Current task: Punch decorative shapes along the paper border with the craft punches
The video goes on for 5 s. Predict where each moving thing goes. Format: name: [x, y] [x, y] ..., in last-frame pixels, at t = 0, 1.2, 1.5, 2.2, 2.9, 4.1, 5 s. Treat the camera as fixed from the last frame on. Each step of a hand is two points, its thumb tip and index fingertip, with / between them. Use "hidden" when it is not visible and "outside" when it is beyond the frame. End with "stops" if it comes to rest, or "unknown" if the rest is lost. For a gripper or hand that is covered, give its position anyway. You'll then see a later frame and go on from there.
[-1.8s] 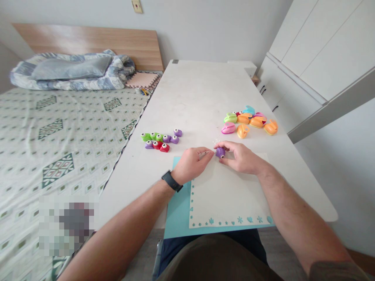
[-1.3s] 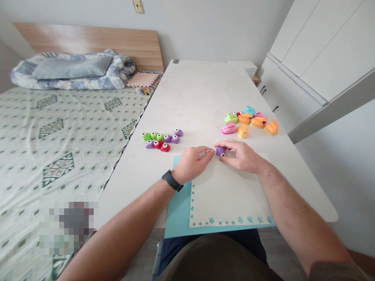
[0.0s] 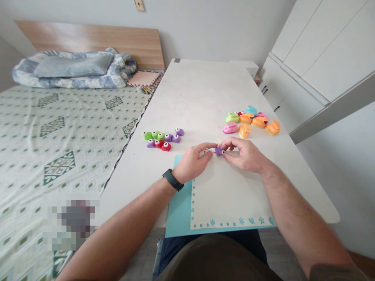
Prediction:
small purple craft punch: [220, 151] [220, 152] [220, 152] [219, 153] [219, 152] [235, 137] [230, 140]
left hand: [212, 152]/[220, 146] [212, 152]/[218, 147] [213, 152]/[219, 147] [212, 153]/[218, 148] [213, 153]/[219, 147] [215, 162]/[217, 163] [217, 167]/[217, 168]
right hand: [225, 155]/[221, 150] [227, 149]/[225, 145] [229, 142]/[227, 137] [223, 155]/[220, 153] [224, 156]/[220, 149] [230, 139]/[229, 133] [226, 140]/[226, 136]

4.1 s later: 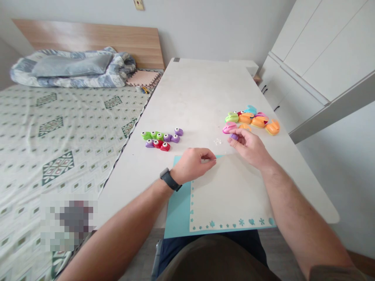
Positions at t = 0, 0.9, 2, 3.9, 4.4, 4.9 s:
small purple craft punch: [235, 137] [229, 140] [249, 130] [169, 146] stops
left hand: [214, 162]/[216, 163] [216, 167]/[217, 168] [216, 166]/[216, 168] [206, 163]/[212, 161] [213, 163]/[211, 165] [213, 162]/[212, 164]
right hand: [229, 139]/[229, 133] [226, 140]/[226, 136] [250, 126]/[252, 127] [165, 147]/[165, 144] [196, 114]/[198, 113] [236, 114]/[235, 109]

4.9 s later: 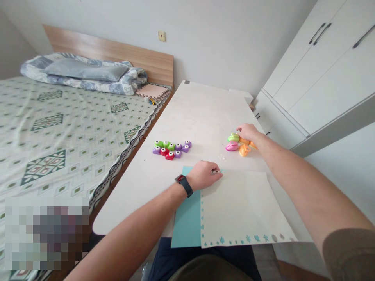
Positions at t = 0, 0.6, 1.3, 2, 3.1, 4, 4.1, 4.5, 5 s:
small purple craft punch: [238, 130] [236, 127] [231, 162] [233, 165] [231, 169] stops
left hand: [221, 174]/[219, 176] [222, 173]/[219, 176] [222, 172]/[220, 174] [222, 171]/[219, 174] [223, 171]/[221, 175] [224, 171]/[221, 176] [224, 171]/[221, 176] [224, 173]/[224, 169] [233, 177]/[229, 169]
right hand: [237, 135]/[237, 131] [239, 128]/[240, 127] [231, 167]/[227, 158] [234, 171]/[230, 163] [233, 175]/[227, 166] [232, 175]/[227, 170] stops

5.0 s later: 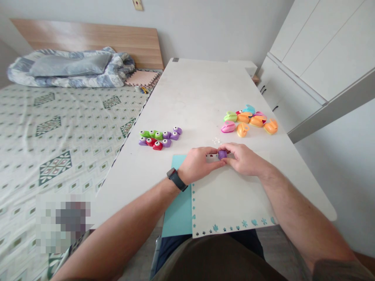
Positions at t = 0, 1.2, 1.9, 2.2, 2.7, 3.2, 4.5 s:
small purple craft punch: [222, 155] [221, 154] [228, 139] [228, 139] [226, 142] [228, 138] [174, 141]
white paper sheet with punched border: [230, 193] [230, 194] [231, 193] [230, 193] [230, 192] [230, 193] [226, 200]
left hand: [225, 162]/[222, 153] [224, 166]/[220, 148] [213, 160]/[215, 151] [213, 160]/[215, 151] [213, 160]/[215, 152] [212, 159]/[214, 154] [209, 160]/[214, 154]
right hand: [224, 160]/[217, 154] [223, 161]/[217, 154] [231, 136]/[227, 140] [230, 135]/[226, 141] [226, 140]/[224, 143] [228, 138]/[226, 134] [170, 146]/[171, 141]

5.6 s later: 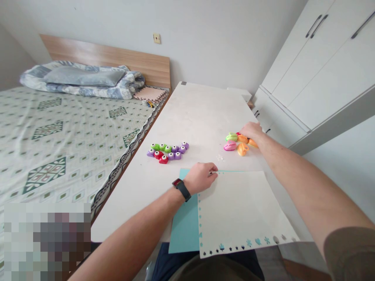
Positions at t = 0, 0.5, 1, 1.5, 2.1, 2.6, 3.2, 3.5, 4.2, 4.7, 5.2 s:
small red craft punch: [239, 131] [238, 121] [229, 151] [233, 160] [233, 164] [232, 169] stops

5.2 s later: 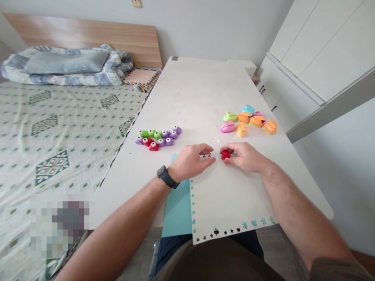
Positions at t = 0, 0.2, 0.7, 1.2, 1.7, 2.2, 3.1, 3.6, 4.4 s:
small red craft punch: [226, 155] [225, 156] [224, 156] [224, 156] [224, 157] [225, 156] [224, 158] [224, 156] [229, 141]
left hand: [214, 159]/[215, 153] [214, 160]/[215, 153] [214, 158]/[216, 160] [213, 158]/[216, 161] [213, 158]/[215, 161] [227, 166]/[220, 151] [228, 167]/[224, 158] [229, 167]/[226, 156] [218, 162]/[217, 154]
right hand: [226, 162]/[220, 156] [225, 162]/[221, 158] [225, 163]/[221, 158] [225, 164]/[219, 157] [224, 164]/[220, 159] [225, 163]/[221, 159] [225, 164]/[221, 160] [226, 163]/[220, 158] [230, 141]/[226, 140]

